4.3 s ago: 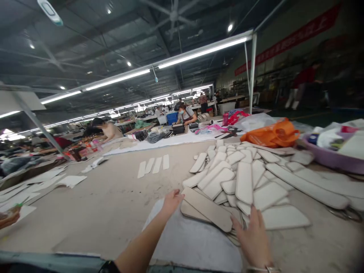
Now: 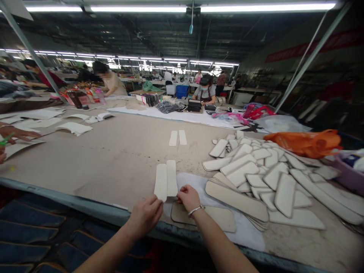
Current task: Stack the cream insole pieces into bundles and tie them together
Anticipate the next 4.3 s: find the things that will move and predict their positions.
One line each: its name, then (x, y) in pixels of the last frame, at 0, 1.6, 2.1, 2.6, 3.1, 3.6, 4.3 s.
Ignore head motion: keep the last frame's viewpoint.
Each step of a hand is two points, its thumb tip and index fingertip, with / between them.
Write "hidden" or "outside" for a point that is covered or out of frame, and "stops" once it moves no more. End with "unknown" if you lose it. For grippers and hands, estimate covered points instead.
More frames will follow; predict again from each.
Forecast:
thin cream insole strip: (161, 182) (157, 168) (157, 172) (158, 178) (160, 187) (184, 219) (206, 214)
thin cream insole strip: (172, 178) (170, 171) (173, 171) (175, 168) stops
left hand: (160, 204)/(161, 207) (144, 178)/(143, 178) unknown
right hand: (179, 195)/(180, 192) (187, 180)/(185, 179) (193, 181)/(190, 175) (193, 182)/(194, 177) (198, 181)/(195, 175) (213, 205)/(207, 206) (235, 214)/(237, 217)

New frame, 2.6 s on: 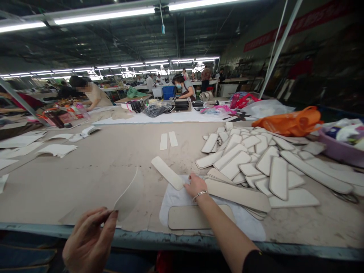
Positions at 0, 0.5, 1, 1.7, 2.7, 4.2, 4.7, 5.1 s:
thin cream insole strip: (141, 191) (139, 203) (175, 230) (204, 215) stops
right hand: (186, 185)/(187, 178) (191, 182)/(187, 177) (206, 207)/(201, 208) (232, 209)/(234, 211) (230, 211)/(233, 212) stops

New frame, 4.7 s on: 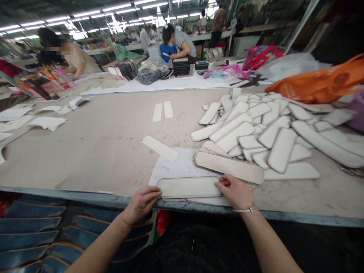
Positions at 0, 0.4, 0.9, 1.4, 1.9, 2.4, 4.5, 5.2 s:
thin cream insole strip: (189, 187) (186, 187) (186, 185) (183, 184) (315, 131) stops
beige dark-edged base panel: (229, 167) (229, 167) (229, 167) (229, 167) (229, 167) (229, 167) (228, 164) (192, 191)
left hand: (158, 198)/(163, 194) (158, 197)/(163, 195) (159, 198)/(163, 196) (159, 198)/(163, 197) (178, 207)/(179, 190) (176, 210)/(170, 184) (166, 198)/(168, 185) (149, 156)/(150, 154)
right hand: (218, 183)/(220, 183) (219, 183)/(220, 182) (216, 184)/(217, 177) (192, 206)/(197, 181) (198, 204)/(204, 181) (197, 204)/(203, 182) (242, 184)/(245, 165) (211, 201)/(204, 195)

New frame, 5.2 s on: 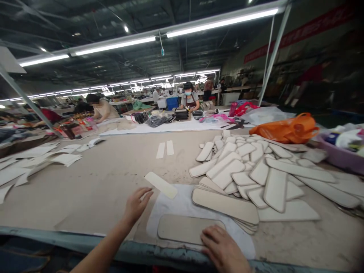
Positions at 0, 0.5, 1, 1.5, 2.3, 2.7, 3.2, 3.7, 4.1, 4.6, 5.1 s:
beige dark-edged base panel: (189, 230) (189, 224) (190, 218) (191, 224) (200, 237) stops
thin cream insole strip: (161, 150) (163, 149) (160, 149) (160, 164) (181, 246) (189, 235) (193, 229) stops
left hand: (152, 193)/(152, 191) (160, 159)/(159, 160) (162, 157)/(161, 158) (151, 172)/(150, 170) (148, 235)/(156, 240) (159, 230)/(156, 233) (169, 222)/(163, 228) (166, 223)/(162, 228) (166, 225)/(162, 223) stops
right hand: (210, 246)/(202, 237) (206, 244)/(202, 225) (205, 239)/(200, 221) (209, 237)/(206, 220) (225, 238)/(221, 234) (227, 233)/(226, 229) stops

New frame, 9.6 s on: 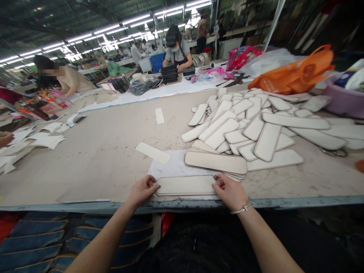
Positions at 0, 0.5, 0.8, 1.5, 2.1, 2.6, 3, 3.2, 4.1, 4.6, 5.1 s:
thin cream insole strip: (153, 153) (153, 153) (153, 153) (153, 153) (153, 153) (153, 153) (153, 153) (153, 153) (150, 151) (165, 153) (177, 175)
beige dark-edged base panel: (186, 193) (186, 193) (186, 193) (186, 193) (186, 193) (186, 197) (250, 126) (269, 123) stops
thin cream insole strip: (186, 185) (190, 185) (194, 185) (185, 186) (185, 186) (186, 191) (249, 126) (269, 123) stops
beige dark-edged base panel: (216, 162) (216, 162) (216, 162) (216, 162) (216, 162) (216, 162) (216, 162) (211, 162) (184, 187) (187, 186) (189, 195)
left hand: (159, 185)/(155, 183) (164, 189)/(164, 183) (205, 205)/(198, 179) (167, 205)/(164, 185) (166, 205)/(164, 184) (159, 196)/(159, 181) (160, 196)/(160, 184) (160, 195)/(160, 186) (165, 162)/(165, 164) (156, 158)/(157, 158) (145, 180)/(146, 173)
right hand: (216, 184)/(214, 180) (215, 185)/(214, 180) (214, 185)/(214, 180) (217, 180)/(221, 172) (202, 195)/(208, 176) (213, 186)/(214, 192) (245, 168)/(252, 157) (231, 174)/(234, 160) (207, 196)/(198, 192) (213, 184)/(208, 177) (217, 184)/(212, 186)

